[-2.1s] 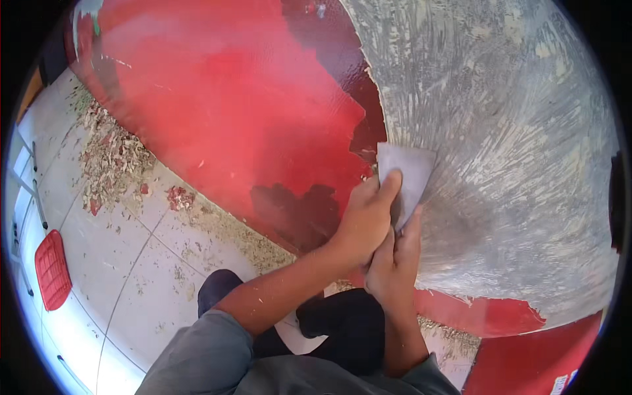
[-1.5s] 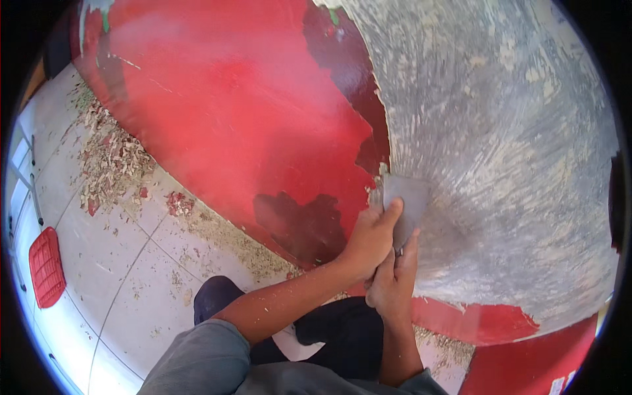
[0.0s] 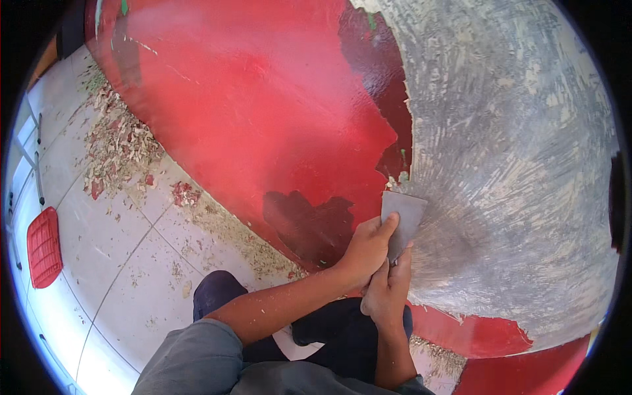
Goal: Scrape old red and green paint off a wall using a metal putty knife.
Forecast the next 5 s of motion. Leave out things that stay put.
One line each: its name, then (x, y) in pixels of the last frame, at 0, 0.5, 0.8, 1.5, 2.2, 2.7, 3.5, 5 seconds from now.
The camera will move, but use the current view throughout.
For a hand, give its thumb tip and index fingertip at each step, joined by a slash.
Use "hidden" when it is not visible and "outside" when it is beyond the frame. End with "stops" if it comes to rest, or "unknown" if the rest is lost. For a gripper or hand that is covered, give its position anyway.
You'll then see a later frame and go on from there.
metal putty knife: (402, 225) (412, 227) (437, 255) (422, 268) (414, 257) (414, 249) stops
left hand: (392, 206)/(402, 218) (405, 219)/(407, 236) (383, 190)/(364, 194) (361, 194)/(344, 201) (377, 184)/(370, 190) (370, 188)/(362, 198) (357, 217)/(350, 231) (374, 197)/(367, 206)
right hand: (381, 250)/(392, 230) (397, 258)/(405, 240) (408, 266)/(410, 264) (392, 278)/(394, 275) (386, 272)/(388, 266) (388, 263)/(390, 259) stops

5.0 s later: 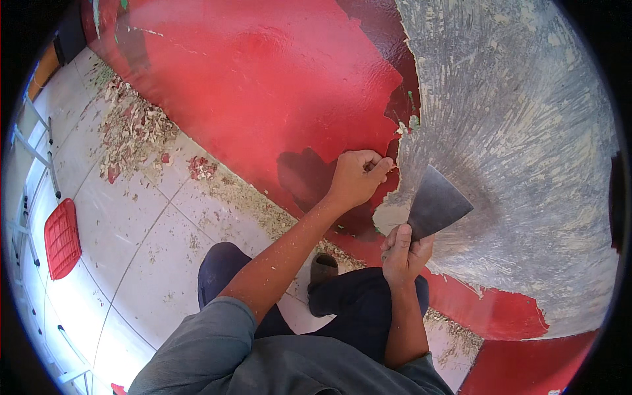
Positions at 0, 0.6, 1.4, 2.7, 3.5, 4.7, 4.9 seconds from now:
metal putty knife: (433, 209) (439, 209) (450, 217) (448, 214) (453, 215) (431, 200) (430, 204)
left hand: (390, 161)/(384, 171) (371, 221)/(362, 226) (393, 162)/(388, 178) (356, 234)/(349, 239) (390, 166)/(394, 178) (382, 168)/(380, 184) (388, 169)/(380, 185)
right hand: (406, 225)/(409, 219) (411, 223)/(412, 221) (423, 229)/(423, 227) (420, 227)/(425, 218) (424, 225)/(417, 235) (409, 219)/(410, 215) (405, 218)/(408, 213)

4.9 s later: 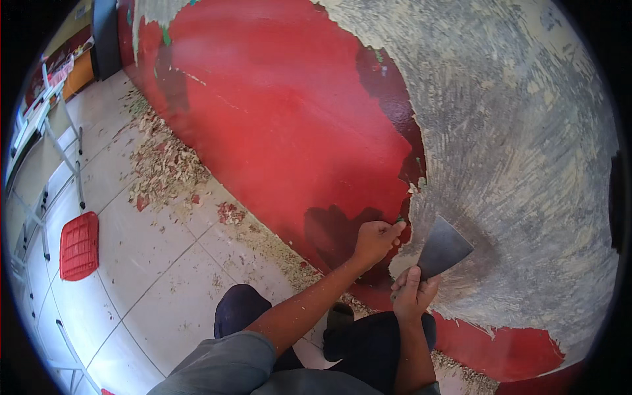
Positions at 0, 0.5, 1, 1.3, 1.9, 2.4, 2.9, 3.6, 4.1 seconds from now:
metal putty knife: (438, 253) (444, 256) (448, 253) (451, 257) (451, 261) (448, 258) (451, 260) (451, 263) (447, 258)
left hand: (403, 224)/(396, 239) (392, 236)/(390, 244) (362, 261)/(361, 255) (403, 239)/(395, 229) (402, 236)/(397, 235) (407, 235)/(400, 232) (397, 273)/(395, 268) (393, 248)/(393, 245) (398, 232)/(396, 251)
right hand: (416, 266)/(419, 262) (419, 271)/(423, 263) (426, 267)/(431, 257) (426, 271)/(431, 261) (427, 273)/(431, 267) (423, 271)/(428, 262) (426, 274)/(432, 263) (427, 276)/(427, 268) (421, 272)/(426, 263)

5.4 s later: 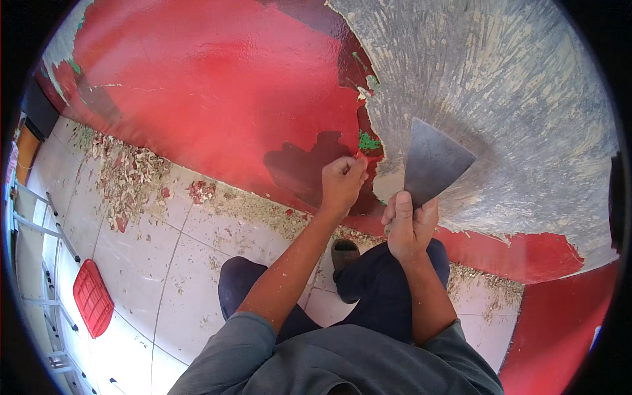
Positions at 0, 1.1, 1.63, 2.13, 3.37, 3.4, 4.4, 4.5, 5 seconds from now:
metal putty knife: (432, 167) (442, 171) (447, 176) (441, 173) (448, 195) (452, 193) (466, 182) (447, 154) (414, 135)
left hand: (364, 158)/(364, 171) (370, 181)/(363, 180) (375, 162)/(372, 162) (373, 174)/(370, 159) (358, 151)/(343, 131) (366, 151)/(352, 126) (376, 165)/(371, 146) (394, 167)/(395, 157) (393, 119)/(416, 127)
right hand: (404, 192)/(408, 182) (411, 198)/(414, 188) (414, 201)/(417, 190) (411, 198)/(413, 186) (442, 220)/(444, 207) (444, 219)/(448, 206) (450, 182)/(443, 176) (436, 181)/(432, 178) (418, 167)/(421, 141)

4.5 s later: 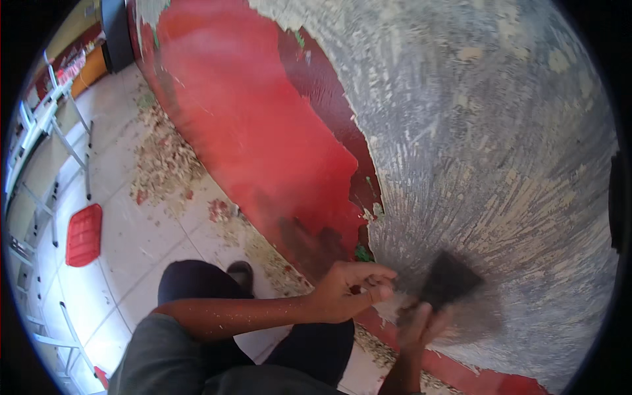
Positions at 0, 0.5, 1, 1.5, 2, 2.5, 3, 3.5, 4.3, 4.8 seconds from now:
metal putty knife: (443, 284) (412, 264) (419, 264) (419, 260) (417, 257) (417, 246) (404, 223) (409, 259) (411, 275) (405, 260)
left hand: (381, 285)/(389, 274) (398, 243)/(419, 256) (403, 240)/(422, 253) (402, 233)/(415, 250) (404, 238)/(419, 256) (402, 223)/(417, 240) (390, 207)/(405, 231) (395, 243)/(415, 254) (392, 249)/(407, 266) (388, 242)/(404, 260)
right hand: (420, 307)/(419, 301) (401, 295)/(415, 272) (392, 297)/(418, 270) (385, 290)/(410, 268) (388, 291)/(410, 269) (387, 281)/(418, 261) (379, 271)/(396, 253) (384, 291)/(403, 276) (381, 302)/(405, 281) (380, 301)/(408, 277)

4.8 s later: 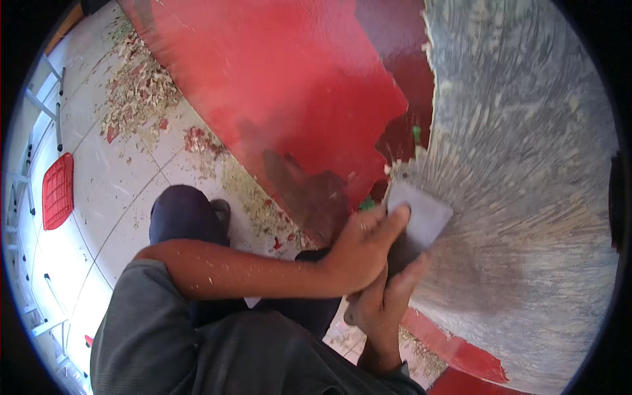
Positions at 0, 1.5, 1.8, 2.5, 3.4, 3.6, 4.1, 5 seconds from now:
metal putty knife: (415, 227) (406, 229) (409, 221) (422, 201) (415, 239) (409, 239) (426, 225) (443, 209)
left hand: (405, 207)/(417, 228) (400, 213)/(410, 231) (402, 200)/(413, 222) (416, 187)/(413, 215) (406, 216)/(401, 236) (407, 241)/(392, 248) (419, 223)/(417, 218) (434, 189)/(445, 210)
right hand: (378, 266)/(411, 243) (362, 265)/(382, 254) (365, 260)/(388, 245) (371, 261)/(415, 238) (367, 270)/(407, 249) (375, 276)/(419, 254) (414, 263)/(426, 231) (410, 255)/(435, 231)

